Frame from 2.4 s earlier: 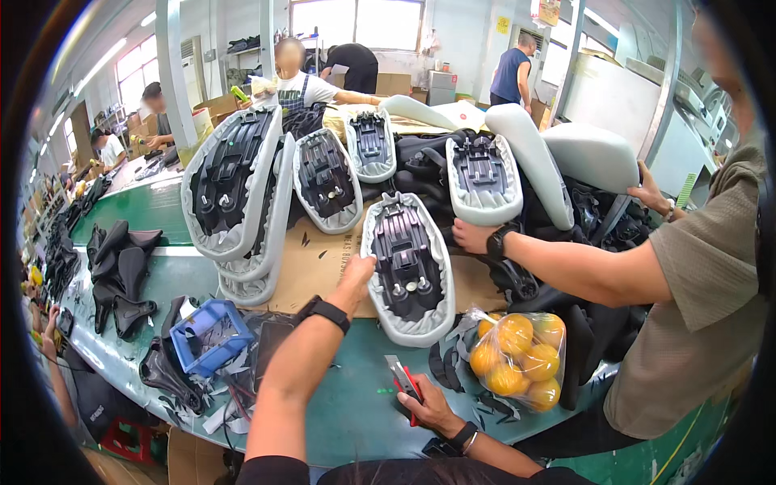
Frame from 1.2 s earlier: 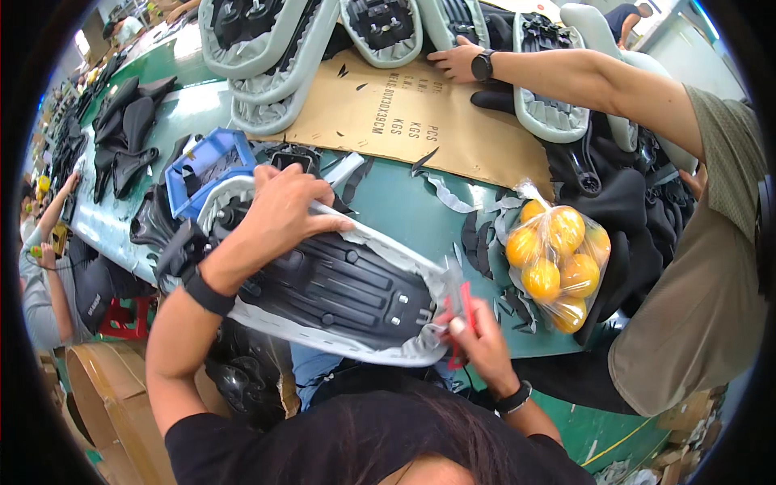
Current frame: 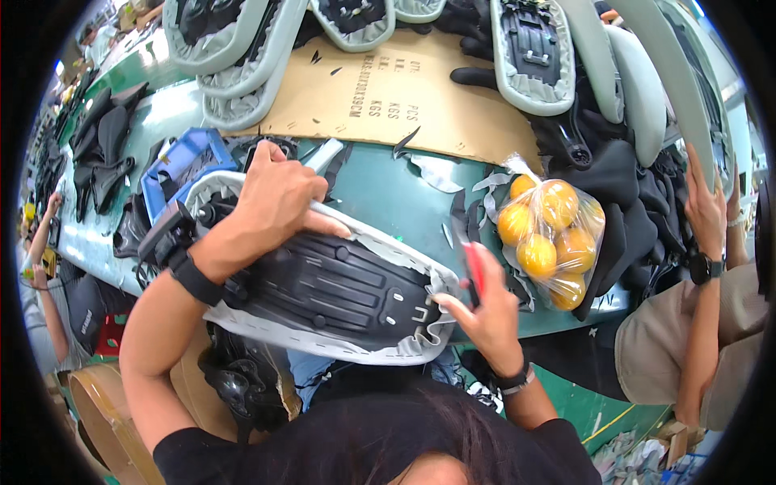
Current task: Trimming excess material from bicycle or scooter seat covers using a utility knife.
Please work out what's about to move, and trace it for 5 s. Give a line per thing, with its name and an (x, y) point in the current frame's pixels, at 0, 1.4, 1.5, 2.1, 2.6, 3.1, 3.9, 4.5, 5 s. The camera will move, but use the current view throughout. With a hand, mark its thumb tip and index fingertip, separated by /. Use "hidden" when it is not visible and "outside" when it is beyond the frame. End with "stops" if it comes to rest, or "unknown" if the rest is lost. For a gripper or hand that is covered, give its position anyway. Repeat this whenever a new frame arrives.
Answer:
red utility knife: (470, 267) (430, 241) (455, 232) (437, 276) (439, 316) (429, 358) (469, 318) (351, 290) (457, 208)
gray seat with black base: (327, 279) (302, 263) (309, 256) (305, 265) (309, 259) (300, 248) (296, 265) (265, 253) (232, 241)
wide pale gray fabric scrap: hidden hidden hidden hidden (429, 256) (433, 280) (431, 227) (447, 239) (447, 239)
left hand: (345, 236)/(306, 206) (318, 210)/(286, 187) (339, 214)/(320, 195) (408, 275)/(394, 273) (433, 256)/(421, 250) (452, 265)/(432, 265) (416, 183)/(410, 171) (176, 322)/(170, 312) (182, 324)/(181, 290)
right hand: (447, 292)/(482, 247) (424, 259)/(435, 230) (434, 250)/(447, 226) (451, 306)/(449, 267) (441, 331)/(450, 292) (424, 349)/(436, 320) (463, 323)/(464, 287) (361, 308)/(346, 263) (447, 223)/(441, 205)

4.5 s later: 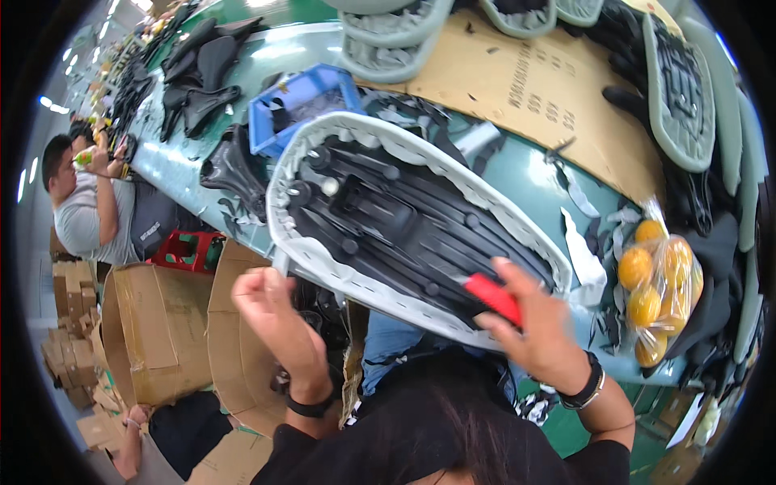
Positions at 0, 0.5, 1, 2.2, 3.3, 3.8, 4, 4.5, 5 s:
red utility knife: (491, 295) (612, 247) (590, 290) (535, 363) (534, 334) (545, 354) (536, 360) (527, 376) (540, 407)
gray seat with black base: (410, 230) (373, 205) (414, 273) (396, 277) (411, 265) (409, 259) (408, 252) (405, 259) (407, 259)
left hand: (278, 275)/(271, 260) (291, 284)/(296, 244) (450, 220)/(475, 191) (474, 247)/(448, 219) (525, 300)/(519, 297) (521, 311)/(517, 302) (523, 308)/(517, 300) (525, 323)/(518, 309) (572, 181)/(557, 206)
right hand: (492, 314)/(497, 266) (602, 258)/(597, 237) (583, 298)/(583, 273) (528, 377)/(549, 337) (528, 358)/(548, 318) (542, 373)/(561, 329) (532, 368)/(548, 327) (526, 378)/(545, 333) (552, 408)/(529, 368)

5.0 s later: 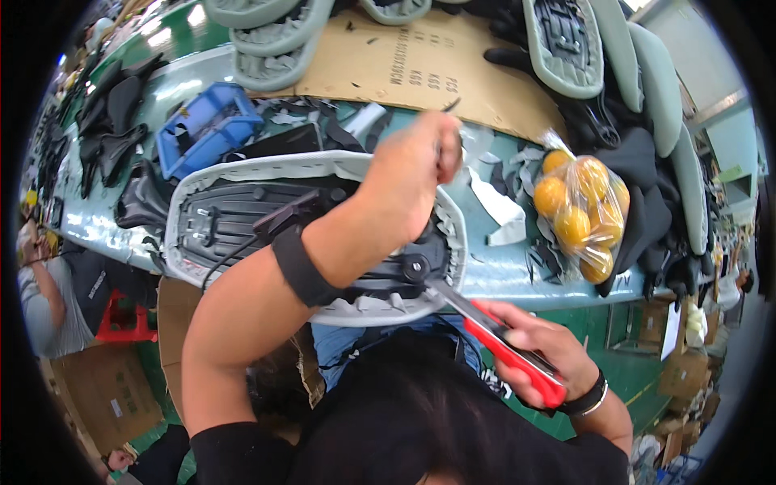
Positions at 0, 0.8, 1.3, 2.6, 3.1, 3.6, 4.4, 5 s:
red utility knife: (503, 346) (501, 220) (489, 212) (686, 264) (683, 260) (716, 310) (556, 286) (494, 201)
gray seat with black base: (315, 236) (310, 233) (275, 236) (717, 201) (677, 178) stops
gray seat with black base: (689, 194) (689, 194) (689, 194) (689, 194) (693, 211) (725, 232) (402, 220) (381, 201)
left hand: (454, 122)/(445, 146) (270, 285)/(286, 263) (262, 295)/(270, 284) (514, 248)/(514, 244) (514, 228)/(513, 231) (478, 228)/(479, 230) (278, 246)/(250, 210) (334, 199)/(315, 221)
right hand: (515, 340)/(475, 314) (473, 250)/(484, 204) (471, 229)/(479, 198) (696, 248)/(697, 253) (700, 247)/(692, 251) (727, 293)/(723, 307) (526, 296)/(530, 269) (497, 228)/(494, 182)

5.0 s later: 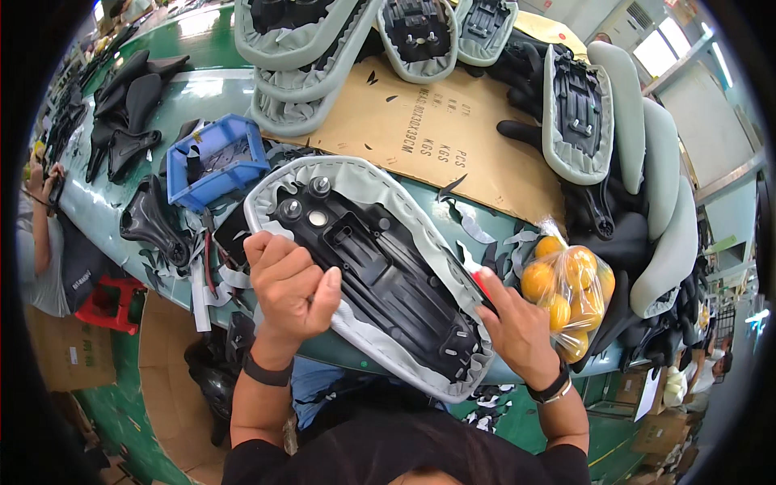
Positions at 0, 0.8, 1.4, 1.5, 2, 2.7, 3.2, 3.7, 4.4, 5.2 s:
red utility knife: (483, 286) (490, 323) (504, 309) (493, 314) (512, 361) (514, 360) (484, 373) (499, 381) (509, 339) (490, 378)
gray seat with black base: (376, 276) (358, 269) (380, 295) (381, 295) (397, 294) (399, 299) (421, 302) (407, 294) (414, 287) (395, 267)
left hand: (333, 272)/(312, 289) (332, 288)/(312, 300) (424, 298)/(417, 283) (429, 302)/(413, 293) (434, 300)/(397, 307) (439, 316)/(410, 326) (479, 325)/(456, 331) (483, 336)/(467, 341) (488, 328)/(466, 326) (489, 342)/(486, 326)
right hand: (481, 310)/(486, 270) (489, 342)/(471, 307) (493, 326)/(508, 288) (493, 333)/(494, 296) (510, 374)/(497, 341) (510, 374)/(499, 339) (480, 397)/(494, 366) (484, 387)/(495, 355) (497, 362)/(512, 329) (487, 384)/(503, 353)

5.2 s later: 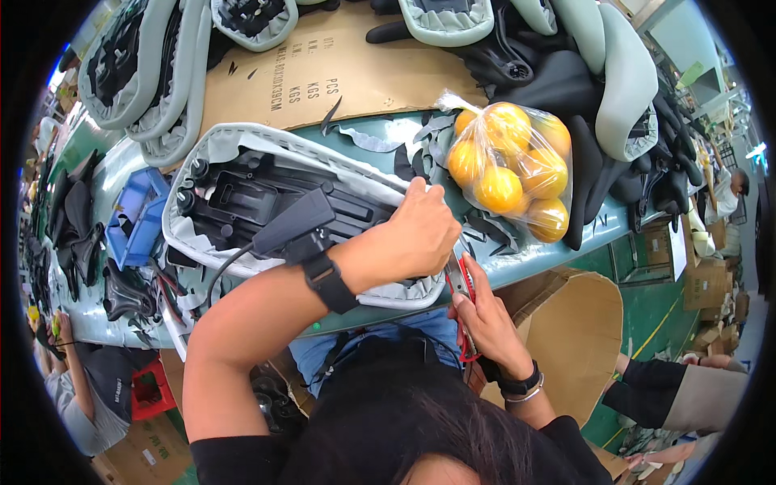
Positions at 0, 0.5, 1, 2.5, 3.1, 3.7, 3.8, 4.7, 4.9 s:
red utility knife: (462, 291) (435, 353) (385, 287) (425, 298) (447, 298) (483, 238) (468, 225) (445, 241) (439, 218)
gray seat with black base: (303, 218) (306, 218) (306, 218) (306, 218) (306, 218) (306, 218) (305, 218) (289, 293) (269, 281)
long thin gray fabric strip: hidden hidden hidden (317, 261) (363, 239) (270, 283) (270, 283) (219, 227) (211, 218)
left hand: (444, 251)/(432, 235) (440, 132)/(440, 138) (230, 208)/(228, 220) (285, 251)/(285, 239) (375, 208)/(355, 162) (314, 355)/(313, 339) (212, 316)/(227, 314) (281, 260)/(280, 226) (278, 256)/(263, 233)
right hand: (459, 299)/(467, 257) (429, 340)/(427, 309) (402, 313)/(374, 268) (433, 311)/(385, 291) (468, 307)/(418, 300) (473, 255)/(472, 218) (456, 247)/(460, 211) (428, 260)/(429, 237) (427, 250)/(430, 210)

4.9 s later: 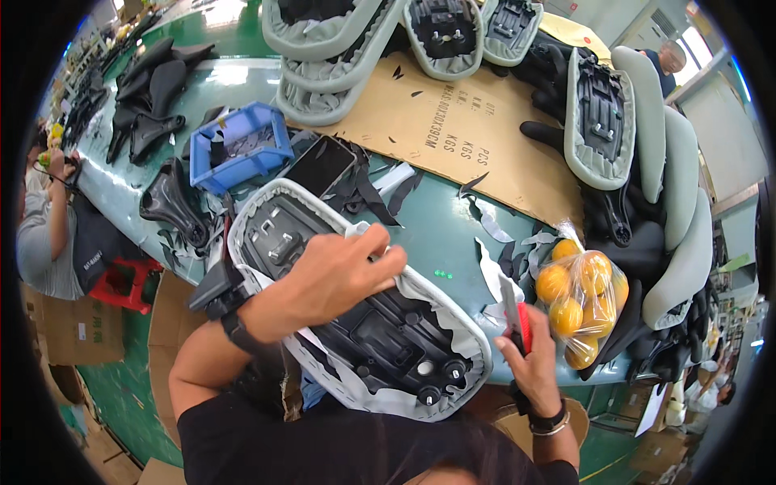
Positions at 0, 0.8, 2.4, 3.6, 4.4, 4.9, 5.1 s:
red utility knife: (519, 321) (468, 315) (497, 397) (479, 402) (529, 279) (503, 215) (462, 171)
gray seat with black base: (358, 303) (337, 294) (389, 306) (389, 306) (415, 272) (427, 306) (431, 292)
long thin gray fabric strip: (358, 230) (348, 288) hidden (511, 278) (356, 232) (368, 308) (368, 308)
left hand: (385, 290)/(389, 266) (350, 303)/(328, 304) unknown
right hand: (498, 340)/(514, 312) (495, 341)/(434, 296) (483, 402)/(489, 376) (478, 407)/(484, 378) (513, 300)/(512, 275) (503, 241)/(503, 198) (475, 189)/(455, 160)

